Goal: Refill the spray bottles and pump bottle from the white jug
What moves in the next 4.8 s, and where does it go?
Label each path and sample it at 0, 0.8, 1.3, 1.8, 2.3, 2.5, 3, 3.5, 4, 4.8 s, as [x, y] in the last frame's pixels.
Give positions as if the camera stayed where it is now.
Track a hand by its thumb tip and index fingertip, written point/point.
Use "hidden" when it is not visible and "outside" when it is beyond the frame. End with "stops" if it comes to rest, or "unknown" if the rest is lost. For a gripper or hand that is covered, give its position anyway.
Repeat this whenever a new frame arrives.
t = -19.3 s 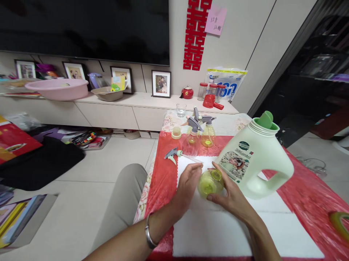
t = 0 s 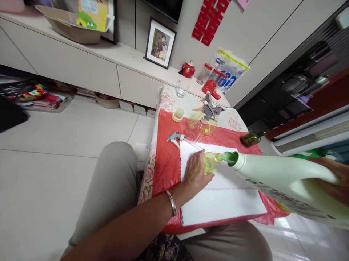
white detergent jug with green spout: hidden hidden [284, 180] [260, 148] [248, 150] [250, 150] [254, 150] stops
grey trigger spray head with tube: [174, 138] [174, 138] [174, 138] [174, 138] [174, 138] [174, 138] [175, 137] [169, 137] [195, 122] [232, 145]
left hand: [211, 174]/[205, 151] [210, 174]/[205, 151] [210, 176]/[204, 150] [209, 177]/[202, 149] [197, 179]/[198, 151] [191, 170]/[196, 148] [177, 140]/[172, 132] [170, 140]/[169, 135] [198, 126]/[191, 108] [225, 146]/[239, 139]

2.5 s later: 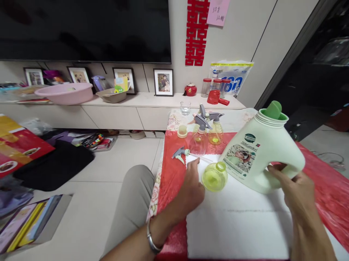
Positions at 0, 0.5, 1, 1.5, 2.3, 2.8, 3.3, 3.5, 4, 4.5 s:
grey trigger spray head with tube: [180, 153] [181, 152] [173, 154] [171, 136] [218, 151] [222, 157] [219, 156] [219, 156] [221, 158] [221, 158]
left hand: [198, 186]/[199, 160] [182, 155]/[178, 148] [174, 157]/[173, 152] [175, 139]/[167, 125] [214, 153]/[226, 143] [217, 158]/[228, 148] [218, 158]/[214, 139] [216, 157]/[212, 142] [213, 179]/[209, 164] [219, 186]/[216, 162]
right hand: [268, 168]/[273, 167] [300, 184]/[308, 170] [314, 183]/[321, 171] [322, 183]/[329, 172] [343, 185]/outside [247, 173]/[243, 168] [225, 170]/[220, 162] [222, 168]/[218, 163] stops

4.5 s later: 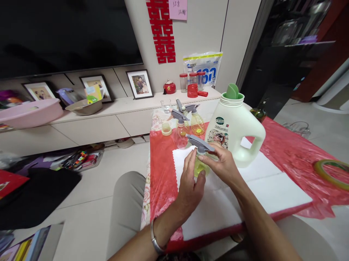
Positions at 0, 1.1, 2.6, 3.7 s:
left hand: [202, 170]/[196, 149] [201, 173]/[200, 148] [207, 154]/[201, 149] [203, 154]/[204, 148]
right hand: [200, 155]/[198, 148] [199, 155]/[201, 150] [198, 170]/[202, 160] [198, 170]/[199, 156]

